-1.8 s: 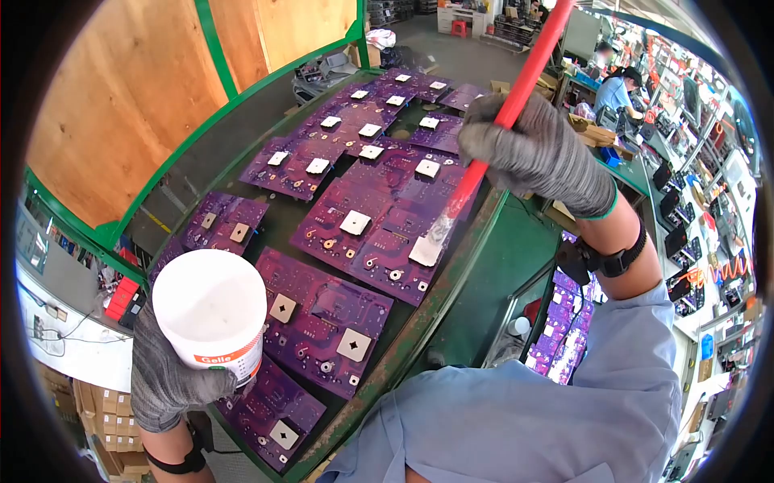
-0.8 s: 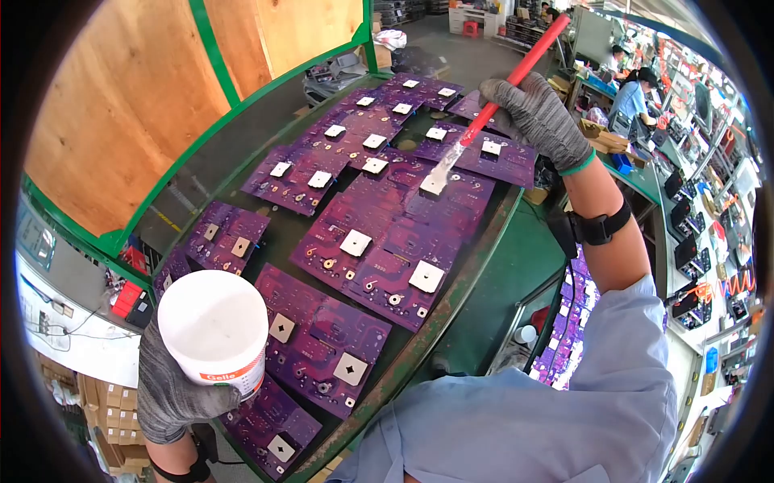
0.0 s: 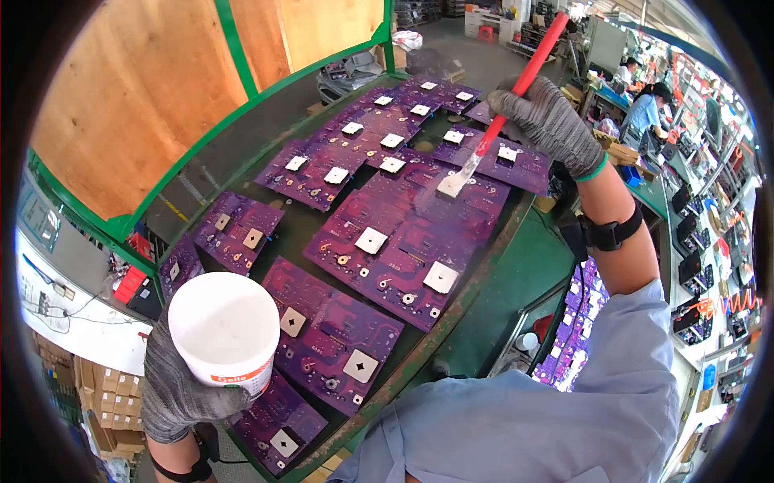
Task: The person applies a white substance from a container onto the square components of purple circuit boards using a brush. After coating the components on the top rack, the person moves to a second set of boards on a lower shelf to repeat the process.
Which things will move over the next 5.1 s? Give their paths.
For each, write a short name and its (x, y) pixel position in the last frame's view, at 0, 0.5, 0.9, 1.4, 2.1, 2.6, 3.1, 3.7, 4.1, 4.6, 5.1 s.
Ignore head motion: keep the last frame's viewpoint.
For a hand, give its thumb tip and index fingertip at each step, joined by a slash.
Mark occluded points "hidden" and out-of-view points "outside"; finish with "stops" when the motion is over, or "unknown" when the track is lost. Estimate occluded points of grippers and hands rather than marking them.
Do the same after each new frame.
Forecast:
white plastic tub with orange label: (225, 337) (221, 343) (203, 352) (183, 375) (157, 367) (143, 383) (146, 372) (148, 371) (149, 373) (151, 366) (156, 367)
red-handled brush: (508, 106) (436, 86) (410, 80) (247, 441) (152, 311) (194, 161) (193, 160) (189, 160) (192, 165) (214, 154) (213, 153)
purple circuit board with two square components: (237, 231) (237, 231) (237, 231) (237, 231) (237, 231) (234, 232) (235, 232) (235, 237) (243, 242) stops
left hand: (262, 389)/(217, 299) (247, 399)/(212, 307) (230, 402)/(174, 313) (220, 427)/(166, 337) (171, 412)/(154, 328) (158, 417)/(138, 359) (156, 407)/(136, 351) (160, 409)/(144, 348) (160, 412)/(145, 351) (164, 404)/(146, 343) (171, 403)/(150, 344)
right hand: (489, 94)/(492, 102) (415, 88)/(425, 101) (402, 64)/(403, 71) (218, 422)/(176, 416) (152, 306)/(124, 304) (183, 185)/(198, 181) (190, 199)/(200, 182) (183, 202)/(196, 186) (185, 211)/(206, 193) (206, 196)/(229, 180) (204, 195)/(218, 175)

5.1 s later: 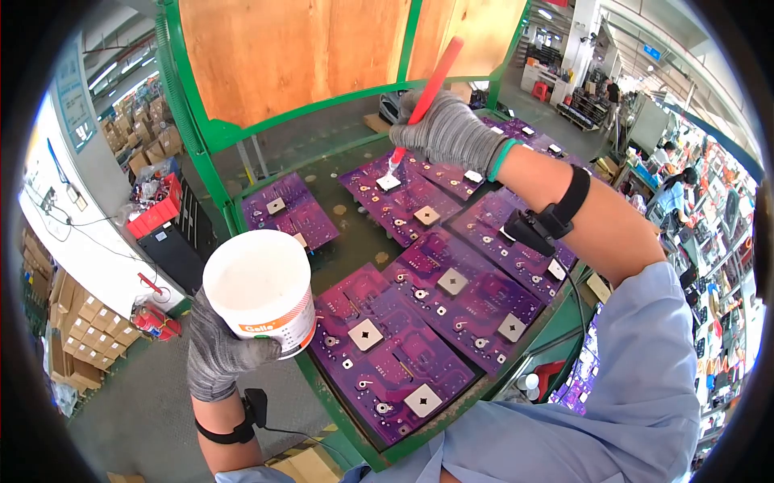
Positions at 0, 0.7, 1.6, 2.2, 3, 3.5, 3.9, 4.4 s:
white plastic tub with orange label: (262, 295) (265, 305) (307, 290) (315, 298) (312, 306) (312, 306) (317, 306) (322, 309)
red-handled brush: (423, 109) (429, 115) (499, 300) (556, 291) (492, 137) (505, 130) (509, 136) (502, 129)
purple circuit board with two square components: (403, 199) (404, 200) (390, 182) (390, 182) (409, 198) (414, 193) stops
left hand: (283, 344)/(252, 266) (291, 355)/(257, 274) (334, 347)/(287, 249) (344, 362)/(307, 247) (332, 364)/(296, 263) (336, 362)/(295, 263) (341, 359)/(297, 264) (349, 365)/(306, 264)
right hand: (395, 139)/(414, 129) (402, 148)/(418, 136) (427, 303)/(393, 285) (424, 283)/(411, 285) (468, 154)/(471, 154) (484, 142)/(484, 141) (490, 149)/(495, 149) (482, 135)/(488, 138)

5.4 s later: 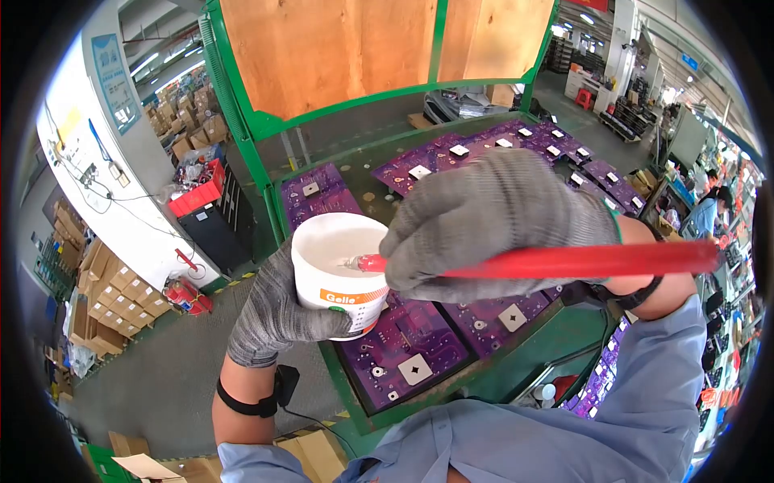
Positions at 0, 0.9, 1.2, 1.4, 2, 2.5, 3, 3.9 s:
white plastic tub with orange label: (342, 275) (340, 275) (316, 270) (308, 267) (317, 270) (335, 279) (267, 307) (223, 330)
red-handled brush: (520, 263) (544, 176) (544, 175) (545, 173) (555, 181) (557, 144) (392, 340) (301, 107)
left hand: (359, 329)/(344, 234) (346, 330)/(340, 240) (329, 323)/(313, 236) (322, 317)/(298, 236) (328, 317)/(307, 237) (342, 343)/(326, 237) (273, 366)/(270, 253) (221, 366)/(218, 304)
right hand: (422, 290)/(409, 282) (514, 200)/(521, 194) (516, 194)/(523, 191) (513, 193)/(521, 192) (524, 205)/(531, 198) (524, 168)/(524, 142) (318, 328)/(281, 317) (283, 120)/(294, 124)

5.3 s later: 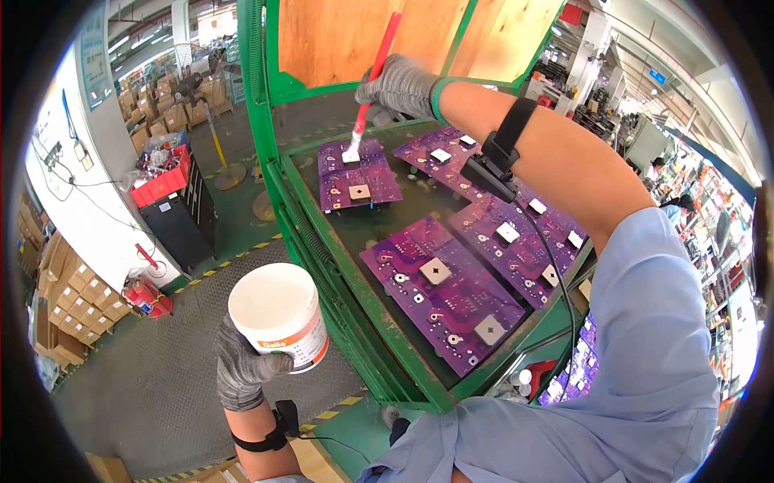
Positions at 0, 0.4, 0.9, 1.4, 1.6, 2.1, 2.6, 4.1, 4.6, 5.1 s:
white plastic tub with orange label: (281, 318) (289, 323) (295, 320) (300, 314) (300, 317) (305, 312) (310, 303) (320, 295) (315, 296) (324, 295)
red-handled brush: (374, 82) (386, 82) (393, 81) (383, 79) (396, 83) (406, 79) (418, 107) (479, 174) (492, 217) (504, 221)
purple circuit board with two square components: (357, 174) (362, 173) (367, 171) (365, 171) (366, 172) (366, 172) (367, 172) (379, 171) (380, 177) (382, 186)
left hand: (291, 362)/(266, 293) (302, 369)/(278, 294) (310, 365)/(286, 289) (313, 359)/(289, 283) (314, 360)/(291, 286) (320, 356)/(297, 280) (325, 351)/(301, 273) (333, 346)/(312, 263) (329, 344)/(310, 264) (340, 345)/(314, 260)
right hand: (357, 95)/(363, 98) (366, 98)/(376, 101) (380, 97)/(388, 98) (364, 101)/(373, 102) (380, 96)/(391, 99) (389, 92)/(400, 97) (391, 123)/(403, 126) (444, 186)/(441, 176) (464, 228)/(456, 221) (471, 234)/(465, 226)

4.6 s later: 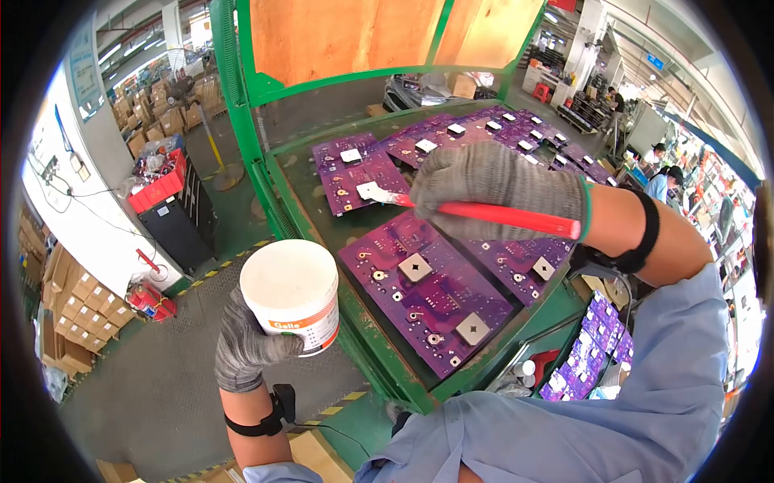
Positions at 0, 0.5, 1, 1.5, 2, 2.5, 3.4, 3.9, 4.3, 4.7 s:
white plastic tub with orange label: (291, 297) (298, 297) (331, 275) (365, 260) (401, 262) (320, 275) (320, 278) (327, 283) (330, 284) (333, 286)
red-handled brush: (469, 210) (482, 214) (610, 250) (620, 269) (622, 243) (521, 166) (522, 170) (526, 152) (531, 162) (537, 166)
left hand: (303, 346)/(288, 265) (313, 347)/(290, 261) (360, 332)/(301, 228) (394, 326)/(341, 213) (422, 335)/(372, 215) (346, 335)/(297, 239) (339, 337)/(296, 241) (345, 341)/(304, 243) stops
right hand: (441, 223)/(430, 216) (447, 229)/(439, 221) (542, 270)/(558, 268) (560, 267)/(559, 254) (575, 234)/(589, 226) (491, 192)/(489, 188) (501, 180)/(499, 180) (506, 155)/(503, 158) (505, 179)/(504, 175) (518, 179)/(518, 176)

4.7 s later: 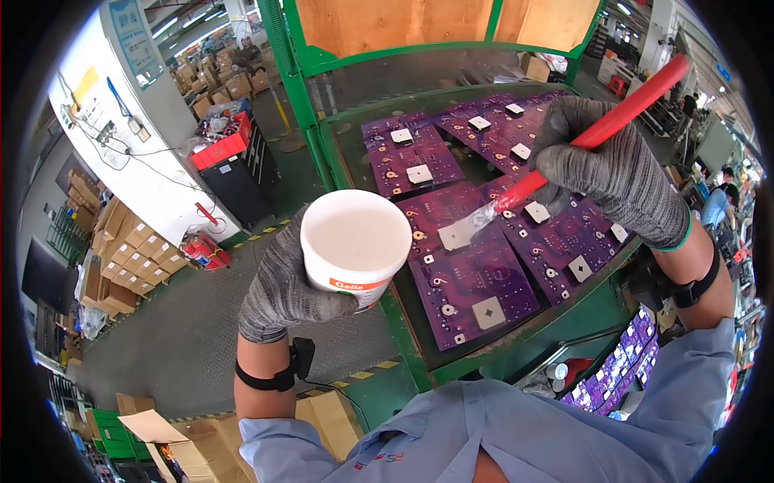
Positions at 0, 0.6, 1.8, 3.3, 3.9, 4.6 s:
white plastic tub with orange label: (354, 250) (367, 276) (332, 269) (384, 280) (345, 269) (346, 275)
red-handled brush: (568, 150) (543, 287) (557, 143) (618, 286) (624, 238) (642, 233)
left hand: (354, 309)/(338, 211) (370, 363)/(361, 234) (335, 321)/(325, 231) (370, 352)/(362, 224) (313, 267)/(337, 236) (341, 337)/(333, 239)
right hand: (544, 162)/(549, 159) (473, 288)/(446, 293) (518, 166)/(529, 164) (562, 280)/(562, 293) (606, 248)/(601, 240) (625, 236)/(619, 227)

